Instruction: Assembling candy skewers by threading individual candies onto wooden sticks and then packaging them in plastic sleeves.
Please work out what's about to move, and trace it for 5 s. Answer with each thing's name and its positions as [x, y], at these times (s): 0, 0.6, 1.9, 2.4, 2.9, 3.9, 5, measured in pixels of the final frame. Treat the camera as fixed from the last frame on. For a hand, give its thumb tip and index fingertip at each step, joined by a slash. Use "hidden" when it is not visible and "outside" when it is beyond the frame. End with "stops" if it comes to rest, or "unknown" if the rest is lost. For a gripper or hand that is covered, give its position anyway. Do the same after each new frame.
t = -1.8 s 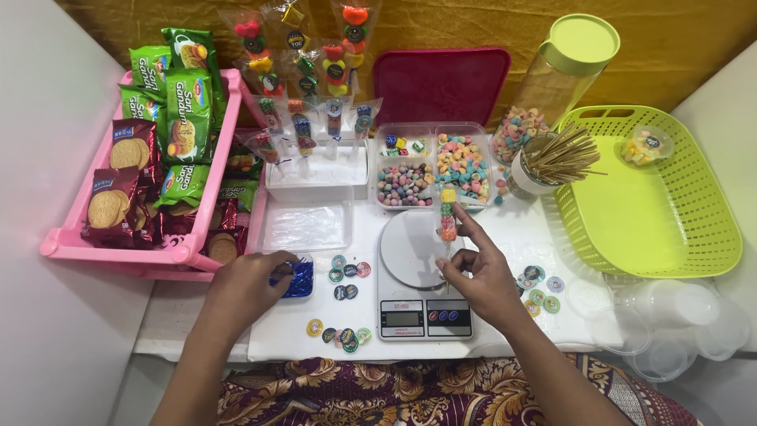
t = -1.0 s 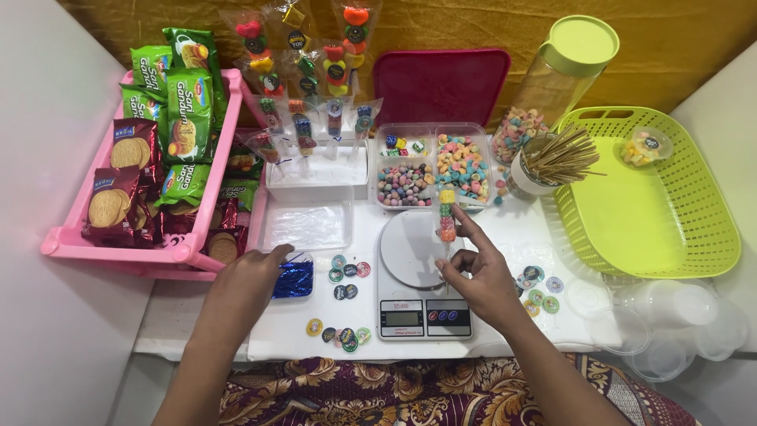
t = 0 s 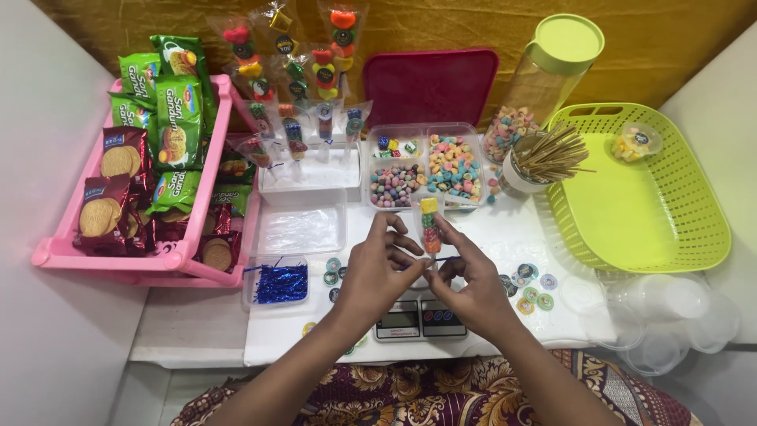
candy skewer in clear plastic sleeve: [431, 230] [425, 233] [422, 232] [429, 235] [430, 241] stops
blue metallic twist tie: [438, 259] [433, 261] [426, 262] [425, 266] [424, 267] [427, 273] [424, 267]
left hand: [425, 264]/[403, 233] [421, 263]/[405, 242] [416, 264]/[396, 244] [423, 264]/[419, 258] [423, 269]/[422, 257] [425, 276]/[423, 259] [419, 265]/[416, 266]
right hand: [429, 276]/[438, 214] [426, 281]/[433, 221] [422, 279]/[427, 255] [422, 277]/[422, 258] [415, 279]/[421, 261] [423, 281]/[427, 257] [432, 272]/[430, 270]

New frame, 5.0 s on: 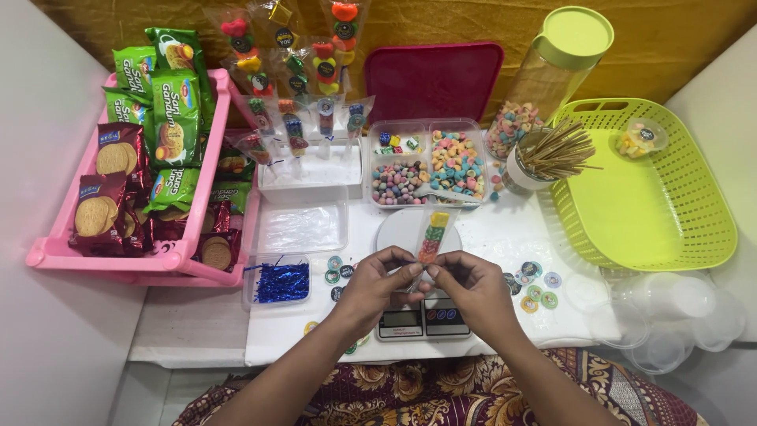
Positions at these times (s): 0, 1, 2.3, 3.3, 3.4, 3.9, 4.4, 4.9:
candy skewer in clear plastic sleeve: [431, 243] [430, 235] [427, 237] [420, 240] [411, 234] [420, 236] [423, 243] [426, 243]
right hand: [432, 272]/[430, 270] [434, 264]/[429, 268] [421, 278]/[421, 265] [427, 277]/[427, 274] [433, 277]/[437, 246] [439, 271]/[431, 262] [428, 269]/[428, 266] [433, 270]/[427, 267]

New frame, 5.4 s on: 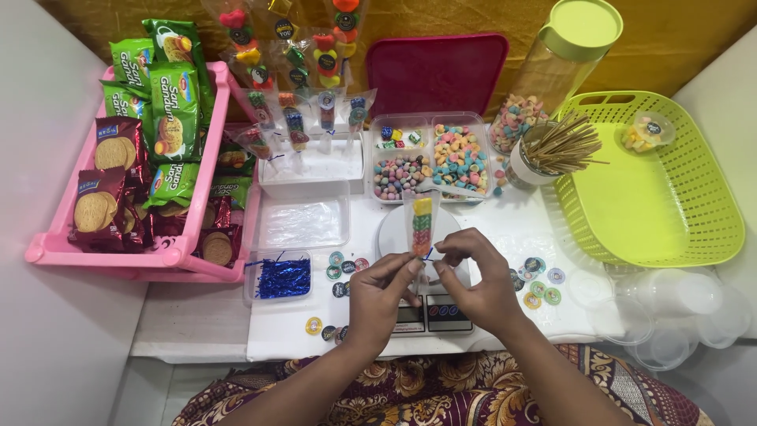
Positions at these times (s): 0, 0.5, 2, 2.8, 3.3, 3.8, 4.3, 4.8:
right hand: [439, 269]/[440, 249] [438, 265]/[433, 257] [432, 258]/[430, 254] [438, 259]/[419, 259] [432, 263]/[439, 256] [435, 259]/[440, 251] [432, 263]/[428, 262] [436, 269]/[428, 262]

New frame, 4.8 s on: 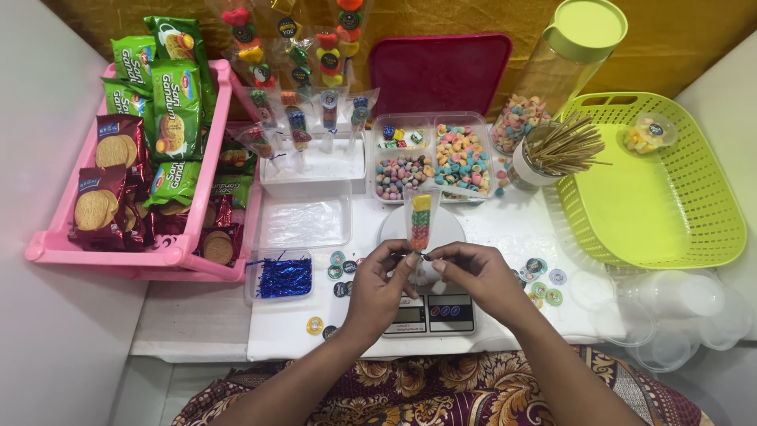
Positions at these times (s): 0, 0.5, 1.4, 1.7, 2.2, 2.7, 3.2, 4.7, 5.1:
candy skewer in clear plastic sleeve: [420, 227] [423, 232] [407, 219] [402, 213] [403, 207] [405, 218] [400, 222] [415, 243] [415, 243]
blue metallic twist tie: [423, 254] [426, 258] [413, 247] [410, 244] [402, 239] [395, 245] [388, 249] [397, 267] [397, 267]
left hand: [414, 257]/[418, 250] [424, 267]/[422, 256] [411, 251]/[410, 243] [407, 249]/[406, 240] [398, 243]/[397, 232] [390, 248]/[387, 230] [381, 250]/[383, 233] [355, 228]/[366, 211] [360, 230]/[373, 216]
right hand: [437, 269]/[430, 262] [436, 262]/[431, 262] [444, 308]/[451, 310] [445, 309]/[452, 311] [445, 307]/[451, 312] [442, 311]/[453, 314] [473, 279]/[484, 286] [462, 292]/[474, 297] [445, 307]/[454, 309]

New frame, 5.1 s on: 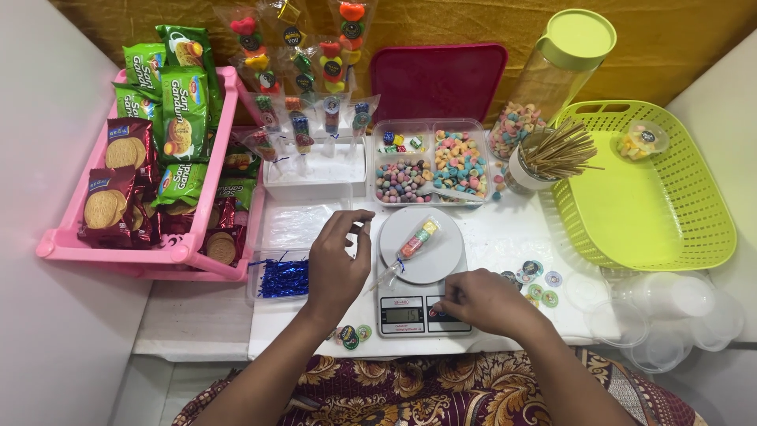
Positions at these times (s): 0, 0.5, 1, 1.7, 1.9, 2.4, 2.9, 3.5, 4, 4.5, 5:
round dark sticker: hidden hidden hidden hidden hidden hidden hidden hidden [481, 243] [465, 239] [459, 239]
left hand: [362, 229]/[374, 216] [366, 232]/[378, 220] [381, 244]/[392, 229] [401, 258]/[403, 238] [405, 273]/[399, 240] [412, 260]/[400, 238] [403, 248]/[399, 235] [408, 246]/[404, 227] [431, 260]/[421, 226] [437, 267]/[424, 237] [439, 269]/[421, 239]
right hand: [444, 307]/[453, 309] [443, 308]/[452, 310] [444, 307]/[451, 310] [439, 309]/[452, 311] [439, 310]/[451, 312] [438, 310]/[448, 314] [521, 264]/[513, 254] [508, 286]/[503, 279] [489, 255]/[486, 246] [473, 244]/[472, 231] [474, 240]/[471, 232]

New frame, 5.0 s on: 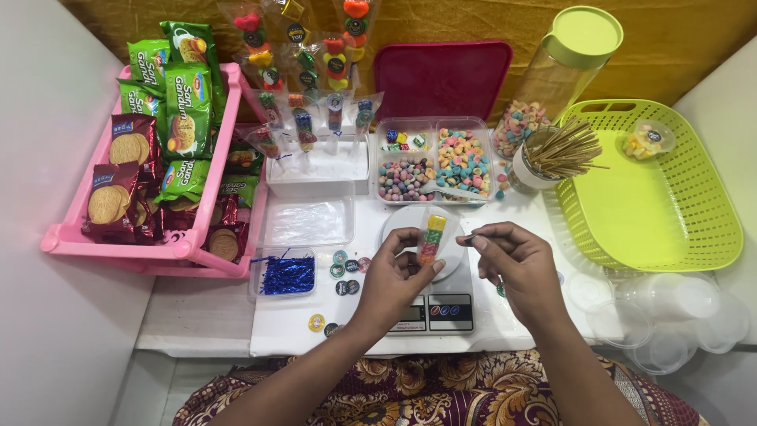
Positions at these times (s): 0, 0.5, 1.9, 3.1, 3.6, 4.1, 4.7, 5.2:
candy skewer in clear plastic sleeve: [431, 243] [438, 244] [446, 254] [442, 263] stops
round dark sticker: [462, 239] [467, 243] [446, 253] [441, 259] stops
left hand: [442, 269]/[424, 238] [440, 264]/[429, 243] [447, 279]/[441, 250] [432, 256]/[436, 265] [431, 257]/[437, 265] [431, 255]/[440, 264] [437, 261]/[445, 267] [432, 258]/[444, 258]
right hand: [478, 240]/[474, 232] [473, 242]/[466, 232] [447, 261]/[450, 255] [460, 253]/[447, 248] [460, 252]/[454, 252] [460, 252]/[450, 254] [447, 256]/[448, 259] [460, 248]/[453, 254]

